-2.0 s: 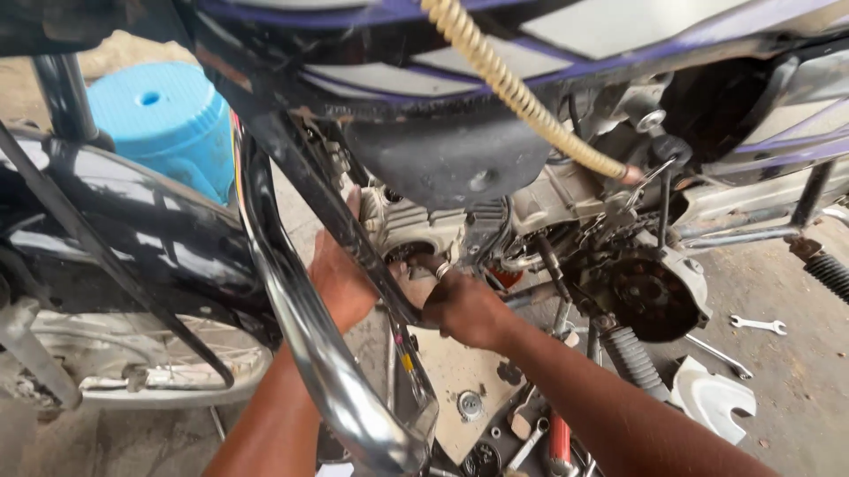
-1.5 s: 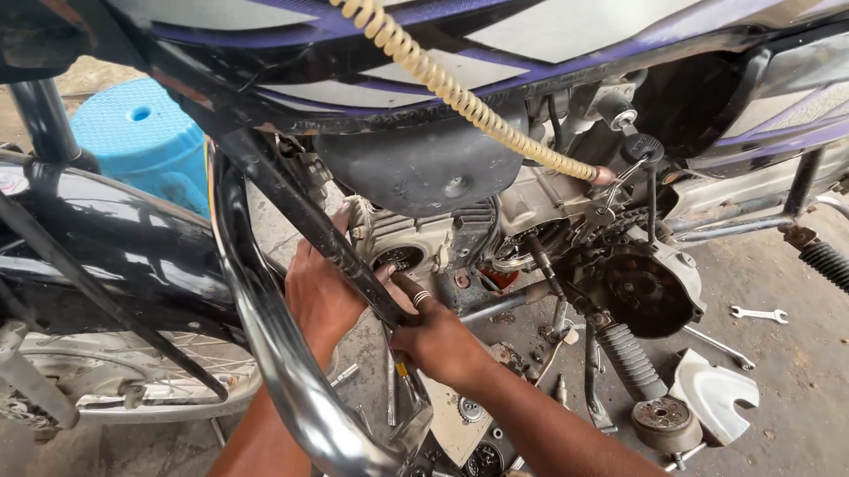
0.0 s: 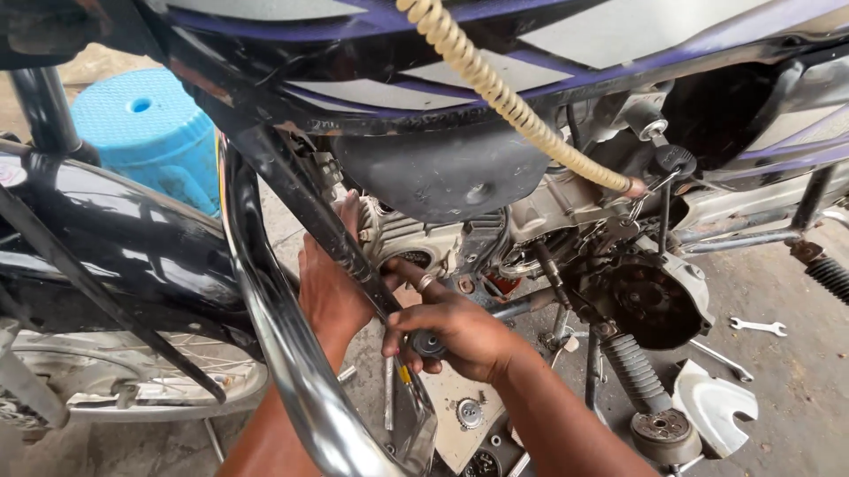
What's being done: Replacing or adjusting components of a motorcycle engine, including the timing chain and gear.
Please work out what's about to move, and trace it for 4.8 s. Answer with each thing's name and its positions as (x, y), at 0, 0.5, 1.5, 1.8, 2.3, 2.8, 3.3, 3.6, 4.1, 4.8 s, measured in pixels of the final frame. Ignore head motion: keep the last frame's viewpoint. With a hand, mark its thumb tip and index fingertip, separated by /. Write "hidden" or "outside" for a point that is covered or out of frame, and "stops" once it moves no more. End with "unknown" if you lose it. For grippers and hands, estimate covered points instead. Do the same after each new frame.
black chain guide roller: (427, 344) hidden hidden hidden hidden (505, 405) (489, 385) (438, 306) (412, 272) (415, 261)
left hand: (400, 281)/(347, 197) (388, 276)/(357, 202) (389, 266)/(375, 218) (385, 261)/(371, 216) (385, 268)/(370, 213) (388, 265)/(371, 214) (389, 266)/(375, 213) (383, 262)/(378, 216) (392, 270)/(379, 219) (391, 263)/(378, 211)
right hand: (398, 312)/(386, 266) (380, 350)/(399, 266) (392, 347)/(397, 258) (383, 344)/(406, 254) (390, 346)/(407, 263) (503, 393)/(499, 370) (489, 404)/(494, 365) (433, 321)/(447, 288) (401, 281)/(429, 281) (403, 263)/(439, 274)

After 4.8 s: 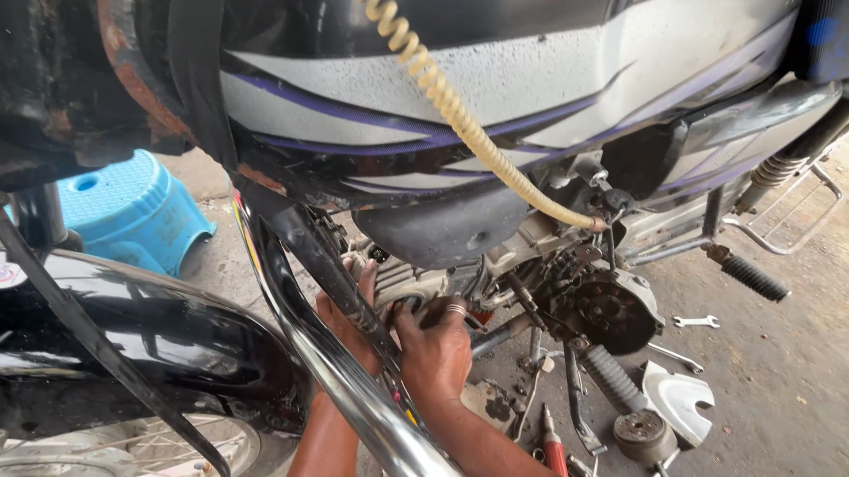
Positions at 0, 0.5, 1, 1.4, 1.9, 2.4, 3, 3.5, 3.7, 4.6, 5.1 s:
metal timing chain: hidden hidden hidden hidden hidden (405, 309) (404, 311) (410, 303) (410, 303) (425, 313) (414, 313)
left hand: (386, 310)/(369, 266) (386, 318)/(369, 269) (391, 316)/(373, 269) (397, 309)/(378, 266) (396, 309)/(376, 266) (400, 307)/(379, 263) (400, 305)/(378, 261) (399, 304)/(377, 263) (396, 303)/(376, 262) (398, 321)/(389, 279) (405, 342)/(389, 288)
right hand: (401, 309)/(431, 313) (411, 304)/(476, 285) (408, 318)/(472, 287) (415, 317)/(471, 286) (421, 311)/(474, 288) (421, 305)/(470, 285) (423, 303)/(470, 284) (439, 315)/(480, 288) (420, 340)/(427, 304) (397, 356)/(414, 310) (415, 349)/(424, 310)

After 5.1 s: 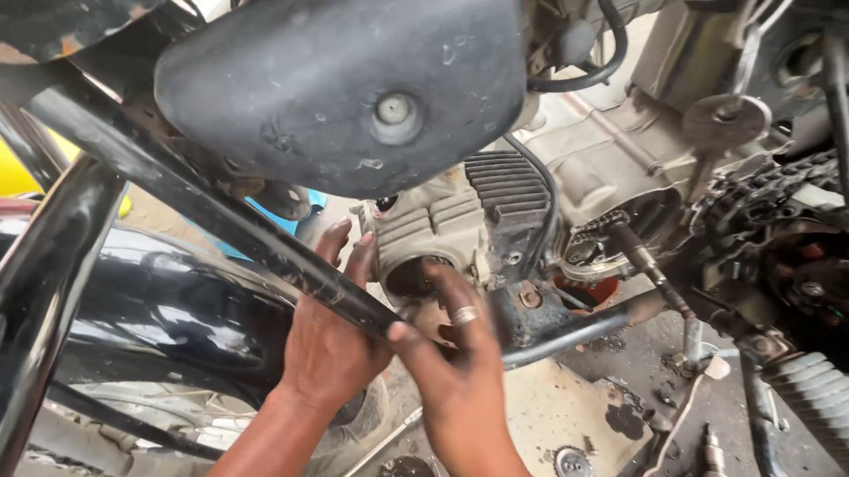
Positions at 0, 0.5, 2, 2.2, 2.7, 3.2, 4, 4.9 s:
left hand: (409, 320)/(363, 239) (402, 312)/(355, 227) (400, 288)/(388, 238) (398, 288)/(385, 239) (398, 286)/(383, 238) (396, 286)/(385, 239) (395, 287)/(382, 240) (397, 303)/(382, 246)
right hand: (393, 335)/(425, 272) (355, 366)/(397, 288) (569, 291)/(579, 233) (572, 287)/(578, 233) (576, 274)/(583, 228) (579, 265)/(585, 228) (546, 322)/(553, 307) (419, 277)/(412, 294)

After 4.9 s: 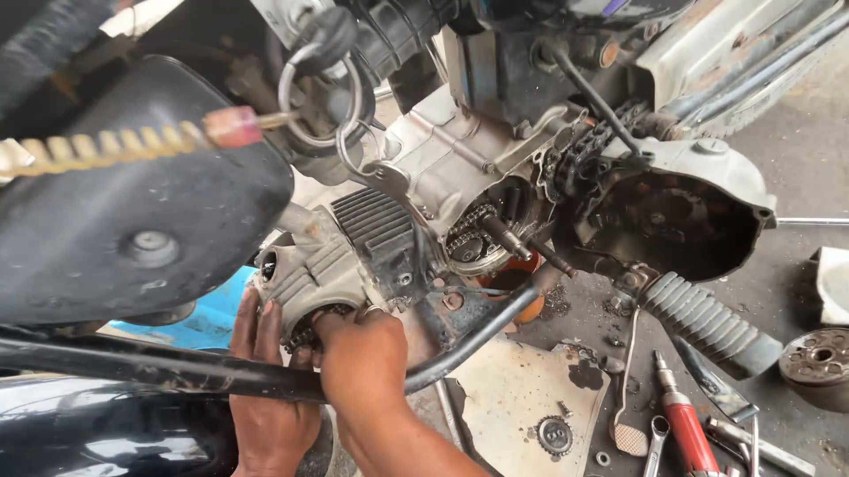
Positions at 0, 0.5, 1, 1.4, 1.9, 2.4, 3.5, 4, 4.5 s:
metal timing chain: (310, 327) (317, 324) (311, 331) (314, 327) (318, 320) (327, 320) (326, 321) (318, 315) (329, 317)
left hand: (307, 346)/(271, 303) (318, 334)/(287, 280) (318, 324)/(289, 284) (319, 326)/(290, 283) (315, 324)/(287, 280) (316, 330)/(285, 286) (314, 322)/(284, 281) (317, 320)/(285, 283) (324, 323)/(294, 287)
right hand: (318, 316)/(315, 333) (322, 313)/(324, 333) (325, 312)/(325, 337) (327, 314)/(329, 341) (326, 319)/(328, 344) (460, 292)/(454, 250) (451, 268)/(453, 237) (566, 472)/(571, 466) (564, 416)/(572, 405)

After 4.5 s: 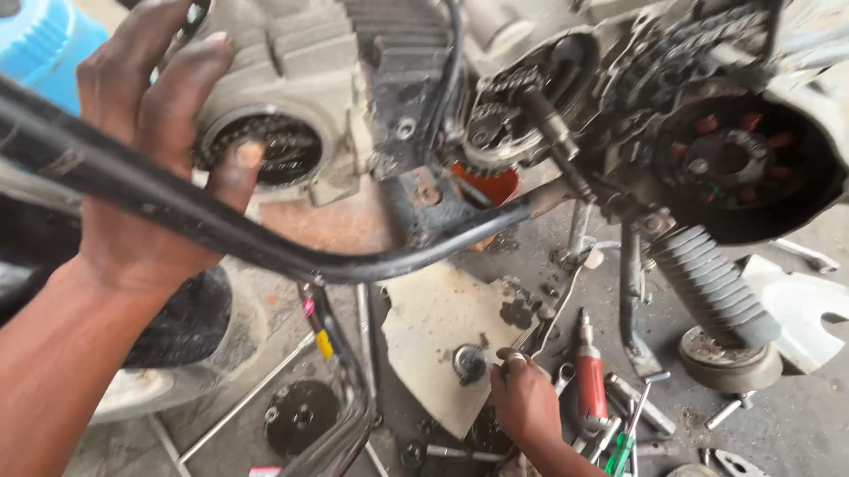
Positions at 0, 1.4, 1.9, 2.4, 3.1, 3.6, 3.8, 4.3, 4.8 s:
metal timing chain: (268, 140) (205, 79) (246, 101) (269, 104) (256, 92) (254, 107) (255, 110) (258, 101) (249, 96)
small roller pivot bolt: (505, 363) hidden hidden (436, 106) hidden hidden hidden hidden hidden
left hand: (256, 148)/(218, 56) (237, 130)/(202, 12) (249, 129)/(210, 20) (253, 127)/(221, 25) (250, 125)/(212, 17) (245, 134)/(211, 27) (247, 133)/(212, 26) (250, 139)/(212, 27) (249, 140)/(203, 24)
right hand: (494, 366)/(503, 357) (433, 344)/(431, 323) (436, 177)/(456, 168) (413, 151)/(431, 157) (415, 122)/(429, 151) (420, 124)/(393, 168) (417, 131)/(383, 171) (432, 124)/(387, 179) (436, 118)/(389, 168)

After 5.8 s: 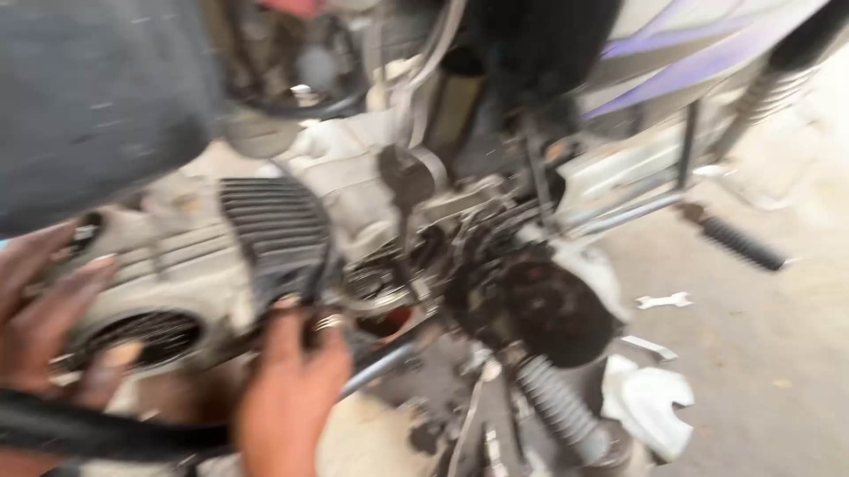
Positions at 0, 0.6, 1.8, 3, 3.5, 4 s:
metal timing chain: (149, 337) (198, 334) (201, 363) stops
left hand: (328, 325)/(298, 302) (198, 332)/(163, 274) (203, 368)/(160, 295) unknown
right hand: (378, 281)/(359, 310) (330, 293)/(311, 312) outside unknown

